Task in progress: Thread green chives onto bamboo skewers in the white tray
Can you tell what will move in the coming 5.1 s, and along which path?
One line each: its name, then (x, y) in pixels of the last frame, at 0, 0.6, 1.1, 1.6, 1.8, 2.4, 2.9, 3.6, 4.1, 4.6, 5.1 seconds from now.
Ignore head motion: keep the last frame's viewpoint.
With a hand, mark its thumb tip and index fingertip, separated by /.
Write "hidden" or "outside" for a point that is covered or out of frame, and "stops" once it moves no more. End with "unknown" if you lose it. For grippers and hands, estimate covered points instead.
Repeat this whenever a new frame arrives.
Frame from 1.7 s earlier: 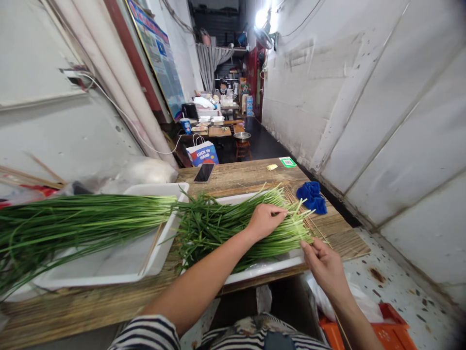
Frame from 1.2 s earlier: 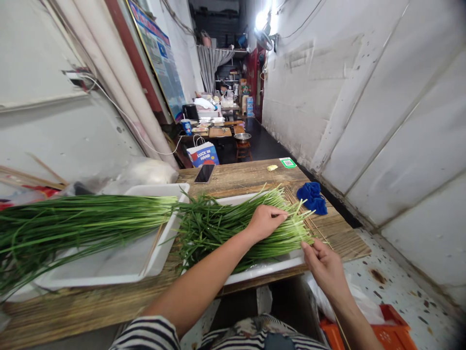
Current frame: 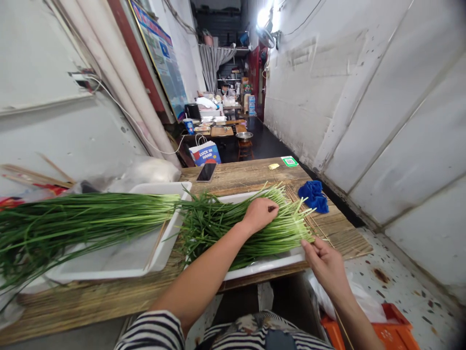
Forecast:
left hand: (276, 209)/(279, 212) (284, 211)/(289, 211) (285, 213)/(287, 212) (287, 214)/(290, 213) (287, 215)/(290, 213) (284, 215)/(292, 216) (276, 206)/(282, 206) (284, 215)/(290, 214) stops
right hand: (302, 242)/(308, 255) (302, 241)/(305, 253) (303, 242)/(304, 252) (303, 241)/(302, 249) (303, 242)/(302, 249) (303, 241)/(305, 252) (302, 243)/(306, 255) (302, 243)/(303, 252) (303, 241)/(305, 253) (303, 242)/(303, 251) (303, 242)/(299, 247)

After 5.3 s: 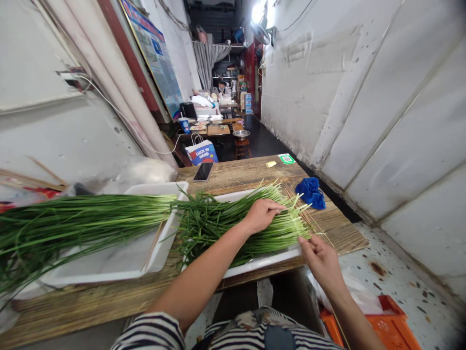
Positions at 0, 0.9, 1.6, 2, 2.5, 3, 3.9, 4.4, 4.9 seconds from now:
left hand: (278, 211)/(287, 209) (278, 211)/(287, 210) (284, 211)/(287, 211) (285, 211)/(288, 211) (286, 211)/(287, 211) (286, 212)/(287, 211) (288, 217)/(288, 218) (271, 201)/(275, 202) (269, 202)/(269, 204)
right hand: (300, 238)/(295, 241) (300, 239)/(300, 248) (300, 239)/(298, 246) (299, 239)/(299, 248) (299, 239)/(300, 248) (299, 239)/(301, 249) (299, 242)/(297, 247) (299, 238)/(304, 252) (299, 241)/(304, 253)

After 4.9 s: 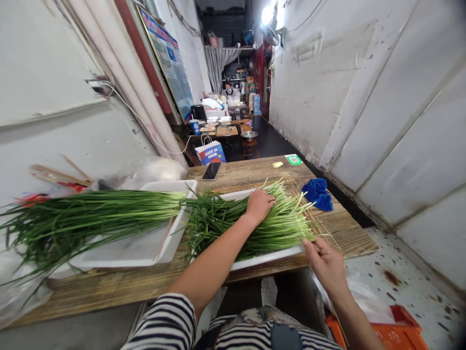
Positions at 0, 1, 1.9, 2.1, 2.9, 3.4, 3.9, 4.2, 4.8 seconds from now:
left hand: (275, 201)/(274, 204) (290, 208)/(293, 207) (284, 209)/(288, 207) (284, 210)/(289, 207) (285, 211)/(290, 208) (286, 211)/(290, 208) (286, 212)/(290, 209) (286, 214)/(291, 211) (292, 212)/(291, 209)
right hand: (303, 241)/(308, 253) (303, 234)/(305, 246) stops

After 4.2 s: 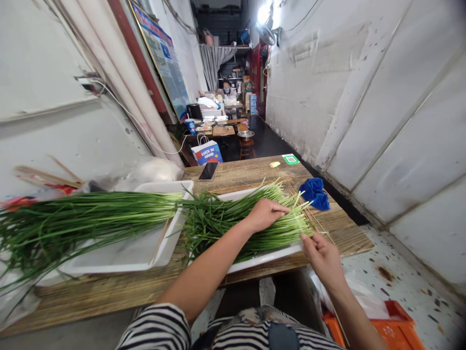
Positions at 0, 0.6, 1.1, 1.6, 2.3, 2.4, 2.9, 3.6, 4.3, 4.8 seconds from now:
left hand: (284, 213)/(289, 211) (290, 212)/(289, 209) (287, 208)/(288, 210) (269, 200)/(272, 202) (272, 200)/(275, 201) (274, 205)/(278, 203) (287, 210)/(290, 209) stops

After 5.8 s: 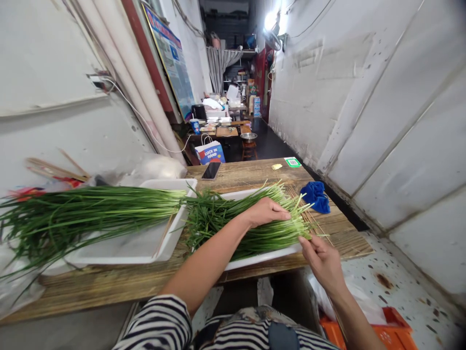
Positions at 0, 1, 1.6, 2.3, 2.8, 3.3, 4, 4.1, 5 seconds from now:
left hand: (291, 218)/(290, 218) (271, 201)/(270, 206) (265, 197)/(265, 199) (283, 207)/(287, 205) (289, 210)/(290, 209) stops

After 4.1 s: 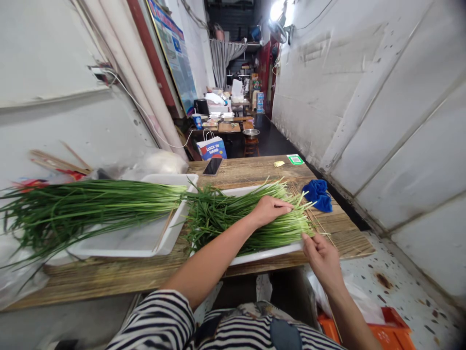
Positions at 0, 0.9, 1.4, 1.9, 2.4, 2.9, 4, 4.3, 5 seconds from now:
bamboo skewer: (323, 273) (323, 274) (323, 275) (323, 275) (323, 275) (323, 274) (323, 274) (323, 264) (314, 255)
small bunch of green chives: (266, 234) (266, 235) (266, 235) (266, 234) (266, 234) (266, 235) (264, 234) (263, 230) (246, 232)
left hand: (291, 210)/(292, 207) (290, 208)/(294, 209) (290, 210)/(293, 209) (289, 208)/(293, 210) (290, 210)/(293, 209) (291, 211)/(293, 209) (294, 212)/(292, 210) (291, 213)/(283, 212) unknown
right hand: (303, 236)/(307, 249) (303, 236)/(305, 248) (303, 237)/(308, 251) (303, 237)/(308, 250) (303, 237)/(307, 249) (303, 237)/(306, 249) (302, 234)/(307, 249) (296, 227)/(299, 234) (278, 210)/(279, 220)

